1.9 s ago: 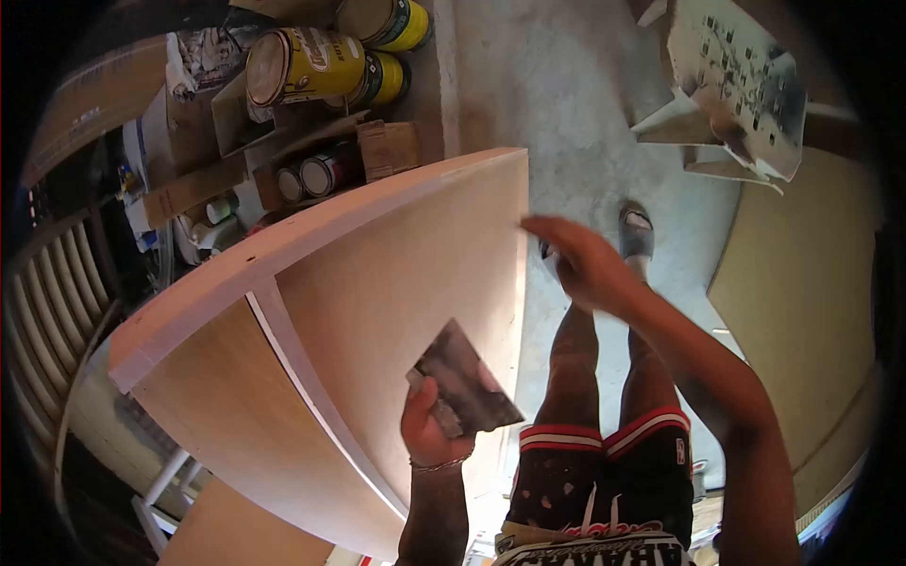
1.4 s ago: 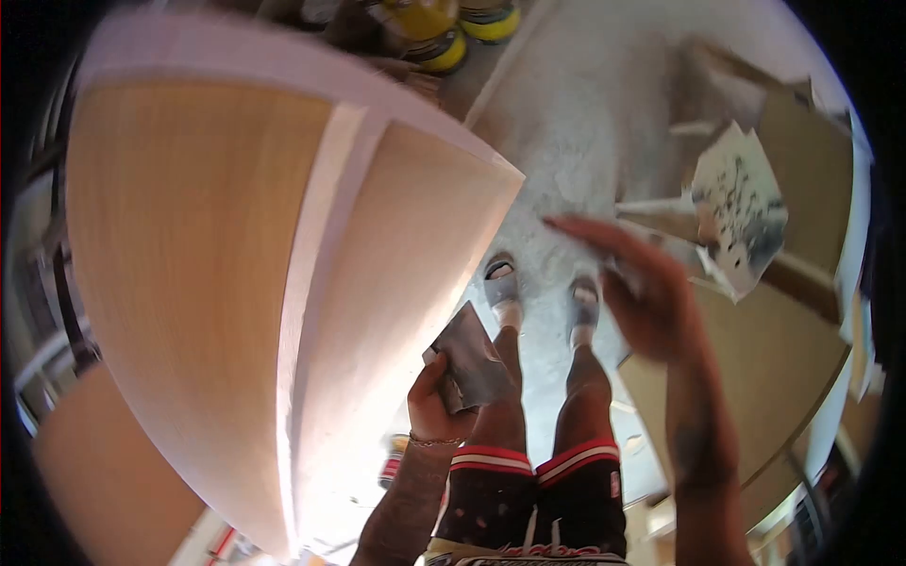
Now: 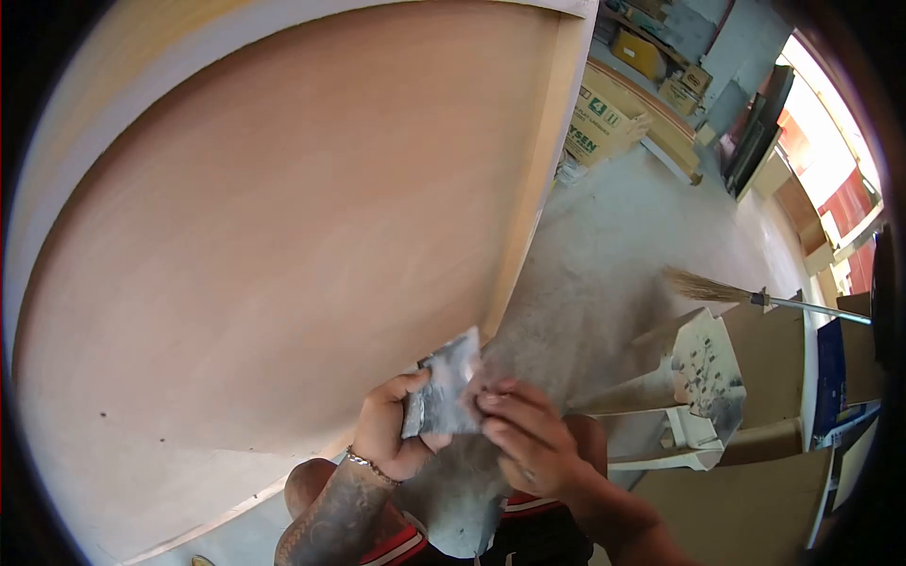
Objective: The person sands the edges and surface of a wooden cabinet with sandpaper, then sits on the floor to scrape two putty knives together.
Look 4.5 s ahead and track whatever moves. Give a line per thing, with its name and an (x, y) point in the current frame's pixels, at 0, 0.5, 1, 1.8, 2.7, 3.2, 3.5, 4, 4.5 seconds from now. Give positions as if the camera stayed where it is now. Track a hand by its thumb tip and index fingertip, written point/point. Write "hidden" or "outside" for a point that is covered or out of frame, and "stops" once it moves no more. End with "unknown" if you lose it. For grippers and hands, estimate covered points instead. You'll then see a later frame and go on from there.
metal putty knife: (443, 388) (542, 381) (416, 369) (426, 359) (428, 362) (424, 364) (423, 365) (427, 365) (418, 363)
metal putty knife: (478, 393) (563, 403) (560, 252) (539, 247) (535, 267) (526, 281) (522, 279) (527, 277) (538, 264)
left hand: (417, 372)/(440, 367) (517, 408)/(550, 389) (401, 393)/(395, 362) (409, 374)/(410, 351) (411, 375)/(412, 353) (409, 378)/(405, 350) (407, 381)/(404, 353) (410, 378)/(410, 357) (397, 370)/(401, 343)
right hand: (522, 436)/(514, 407) (583, 396)/(565, 367) (548, 284)/(574, 246) (518, 275)/(553, 243) (519, 291)/(553, 259) (512, 301)/(542, 273) (505, 300)/(534, 273) (514, 298)/(544, 269) (517, 291)/(555, 261)

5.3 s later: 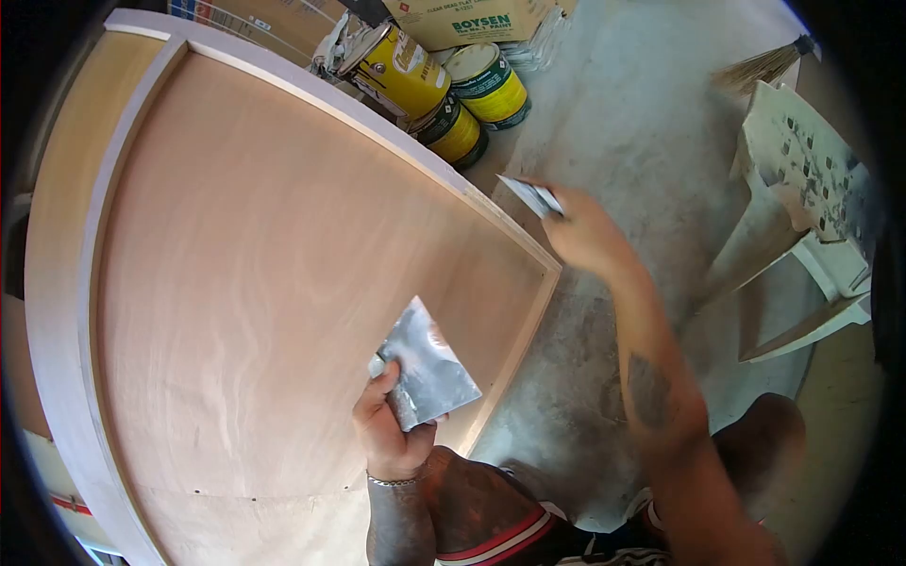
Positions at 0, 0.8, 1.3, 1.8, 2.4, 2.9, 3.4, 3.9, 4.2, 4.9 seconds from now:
metal putty knife: (423, 365) (343, 382) (404, 423) (405, 420) (412, 422) (414, 422) (418, 423) (418, 429) (413, 428) (412, 434)
metal putty knife: (531, 195) (467, 345) (540, 254) (480, 223) (477, 231) (471, 230) (492, 234) (512, 242) (463, 232) (496, 263)
left hand: (380, 363)/(396, 341) (311, 404)/(319, 373) (427, 434)/(429, 412) (403, 432)/(393, 409) (408, 433)/(398, 411) (413, 436)/(402, 414) (419, 439)/(401, 415) (416, 441)/(405, 419) (411, 441)/(398, 420) (413, 448)/(394, 424)
right hand: (552, 216)/(526, 193) (480, 364)/(455, 339) (549, 268)/(544, 234) (489, 259)/(489, 214) (485, 260)/(483, 218) (478, 262)/(477, 220) (495, 265)/(500, 222) (503, 274)/(520, 231) (469, 270)/(476, 218) (502, 291)/(504, 245)

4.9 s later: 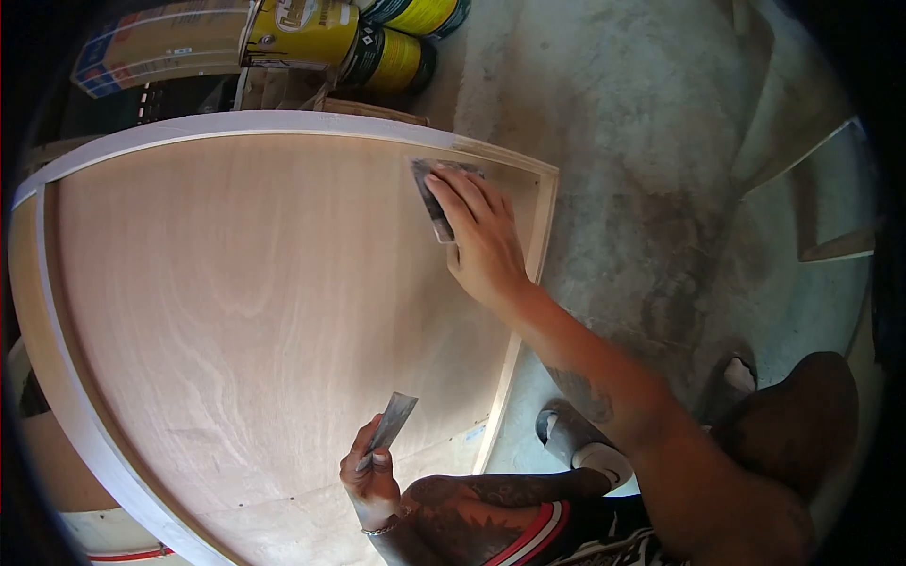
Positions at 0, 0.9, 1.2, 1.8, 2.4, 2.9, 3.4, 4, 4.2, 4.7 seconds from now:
metal putty knife: (388, 427) (390, 433) (390, 431) (394, 437) (375, 436) (316, 449) (333, 453) (309, 459) (267, 490) (377, 479)
metal putty knife: (439, 198) (465, 175) (468, 203) (455, 180) (443, 168) (315, 453) (498, 169) (362, 428) (348, 437) (216, 311)
left hand: (385, 448)/(372, 417) (386, 450)/(375, 425) (386, 450)/(373, 421) (391, 460)/(374, 427) (366, 461)/(352, 431) (301, 457)/(307, 432) (296, 462)/(304, 433) (290, 461)/(297, 442) (285, 519)/(258, 489) (379, 491)/(375, 473)
right hand: (462, 230)/(437, 174) (477, 207)/(463, 158) (483, 238)/(467, 188) (462, 219)/(456, 165) (451, 205)/(457, 147) (375, 478)/(301, 486) (500, 204)/(498, 148) (391, 422)/(340, 423) (357, 438)/(324, 402) (201, 361)/(179, 275)

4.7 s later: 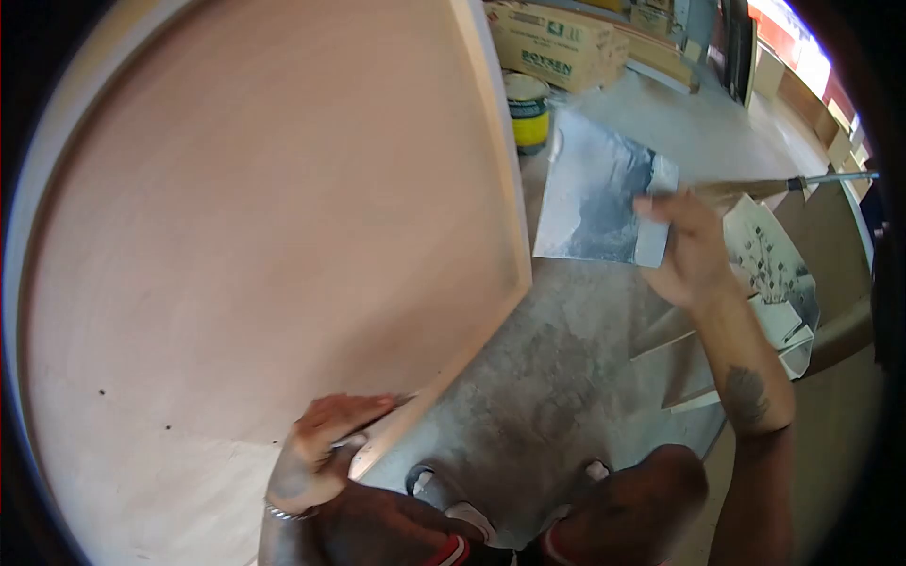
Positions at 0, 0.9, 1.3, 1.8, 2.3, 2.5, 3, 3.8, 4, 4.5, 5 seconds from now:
metal putty knife: (375, 419) (318, 449) (323, 443) (311, 441) (305, 441) (309, 438) (315, 438) (319, 436) (318, 438) (463, 352) (498, 357)
metal putty knife: (602, 195) (533, 259) (540, 264) (527, 275) (528, 259) (526, 277) (519, 296) (506, 285) (537, 293) (539, 332) (553, 279)
left hand: (361, 438)/(385, 408) (290, 459)/(290, 445) (298, 452)/(297, 437) (295, 449)/(289, 434) (283, 446)/(280, 432) (288, 444)/(285, 431) (294, 444)/(293, 429) (302, 441)/(304, 428) (300, 443)/(301, 428) (449, 328)/(462, 327) (481, 346)/(486, 341)
right hand: (646, 212)/(614, 176) (532, 283)/(543, 250) (536, 288)/(549, 257) (515, 297)/(533, 267) (518, 283)/(540, 252) (517, 299)/(538, 267) (510, 317)/(528, 286) (502, 309)/(518, 279) (521, 314)/(542, 286) (536, 362)/(549, 328) (566, 287)/(551, 272)

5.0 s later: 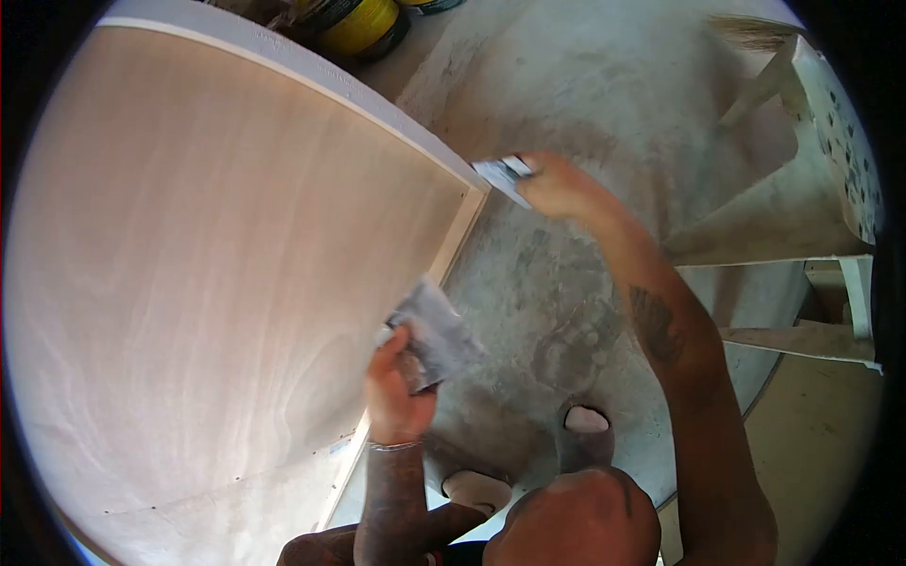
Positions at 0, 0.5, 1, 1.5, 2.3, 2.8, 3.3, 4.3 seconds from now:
metal putty knife: (429, 335) (453, 333) (375, 337) (365, 334) (440, 337) (429, 334) (419, 329) (415, 330)
metal putty knife: (505, 177) (540, 237) (510, 203) (419, 245) (540, 248) (480, 215) (482, 212) (484, 203)
left hand: (395, 330)/(408, 313) (419, 324)/(436, 311) (347, 321)/(363, 301) (342, 322)/(369, 301) (441, 348)/(459, 322) (418, 347)/(421, 324) (401, 343)/(405, 328) (399, 340)/(404, 330)
right hand: (528, 186)/(502, 165) (537, 269)/(487, 203) (504, 240)/(518, 187) (427, 289)/(424, 224) (548, 259)/(540, 224) (487, 241)/(491, 198) (478, 244)/(495, 198) (474, 239)/(494, 193)

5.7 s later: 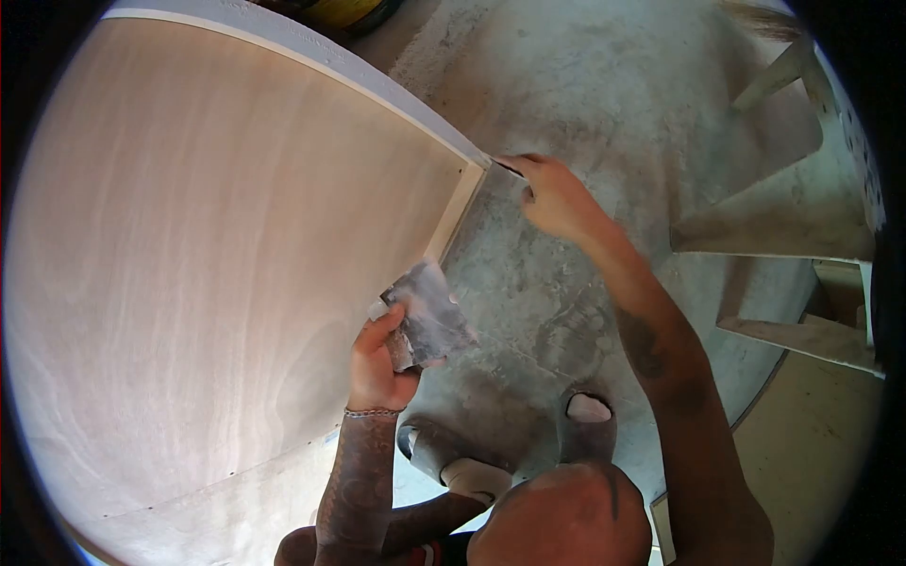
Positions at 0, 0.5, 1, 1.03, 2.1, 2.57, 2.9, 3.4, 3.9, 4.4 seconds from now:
metal putty knife: (423, 317) (415, 305) (407, 313) (411, 314) (465, 319) (514, 343) (416, 290) (472, 315) (445, 297) (445, 315)
metal putty knife: (508, 167) (468, 193) (538, 231) (531, 201) (541, 302) (540, 301) (555, 332) (543, 317) (550, 339) (522, 276)
left hand: (395, 308)/(415, 290) (386, 301)/(398, 287) (378, 303)/(397, 287) (380, 304)/(398, 287) (437, 318)/(443, 307) (470, 322)/(489, 305) (384, 299)/(388, 281) (451, 309)/(459, 293) (416, 286)/(438, 269) (431, 309)/(441, 295)
right hand: (530, 192)/(498, 158) (479, 227)/(465, 164) (549, 260)/(526, 212) (545, 244)/(525, 194) (562, 311)/(550, 303) (561, 279)/(531, 279) (567, 323)/(557, 312) (565, 311)/(560, 302) (551, 353)/(542, 323) (541, 280)/(533, 269)

